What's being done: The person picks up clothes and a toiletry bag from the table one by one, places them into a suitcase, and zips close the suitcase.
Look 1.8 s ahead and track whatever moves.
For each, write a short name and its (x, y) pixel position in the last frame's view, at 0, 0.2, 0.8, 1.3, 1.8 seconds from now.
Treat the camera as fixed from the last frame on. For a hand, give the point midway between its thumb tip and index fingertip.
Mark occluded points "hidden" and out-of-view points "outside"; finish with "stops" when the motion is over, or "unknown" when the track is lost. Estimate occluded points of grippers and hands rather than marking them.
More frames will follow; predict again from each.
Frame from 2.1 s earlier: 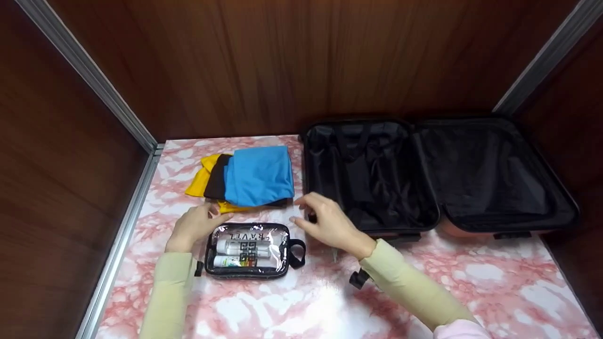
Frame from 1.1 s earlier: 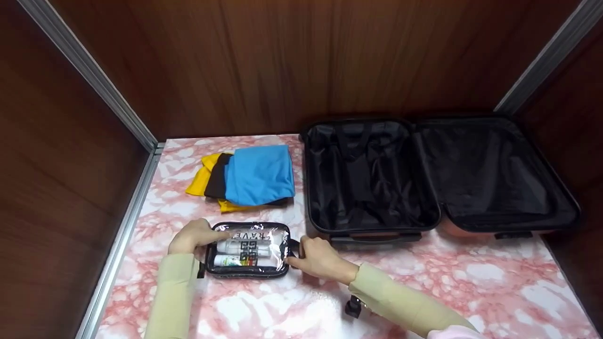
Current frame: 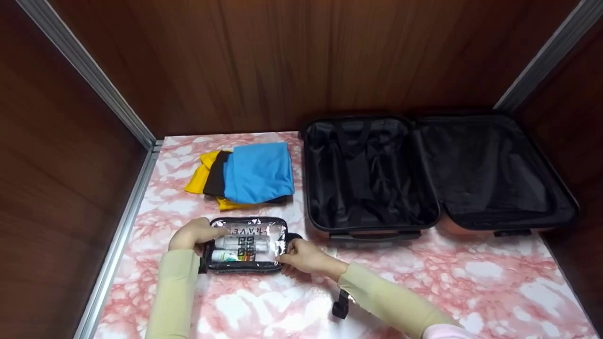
clear toiletry bag with black trim: (246, 245) (245, 243) (241, 230) (240, 213) (248, 195)
left hand: (226, 232) (226, 231) (218, 216) (218, 198) (220, 183)
right hand: (286, 255) (288, 252) (284, 235) (285, 215) (293, 199)

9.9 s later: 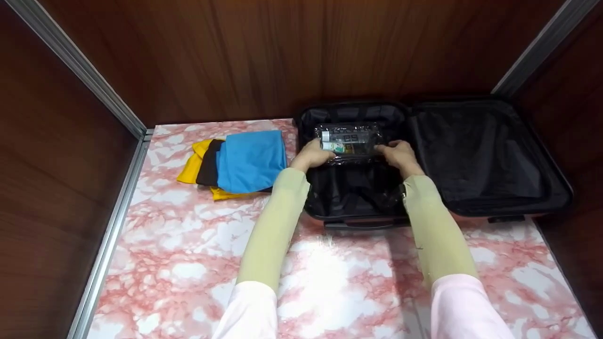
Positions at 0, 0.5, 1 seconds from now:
left hand: (334, 147) (326, 125) (314, 118)
right hand: (389, 142) (387, 130) (373, 120)

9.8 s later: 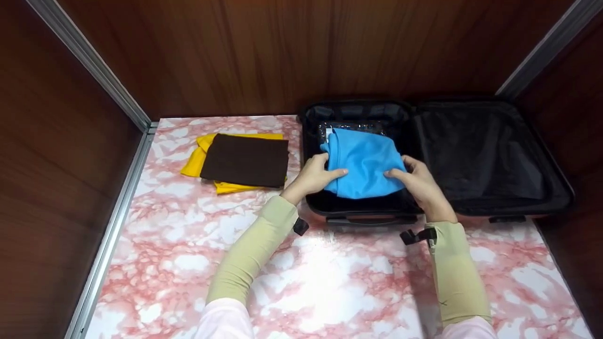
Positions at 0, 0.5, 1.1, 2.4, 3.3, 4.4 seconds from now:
folded blue garment: (363, 164) (363, 176) stops
left hand: (345, 167) (343, 177) (334, 184) (330, 167) (332, 161) (287, 126)
right hand: (391, 166) (393, 173) (394, 181) (393, 175) (378, 153) (337, 127)

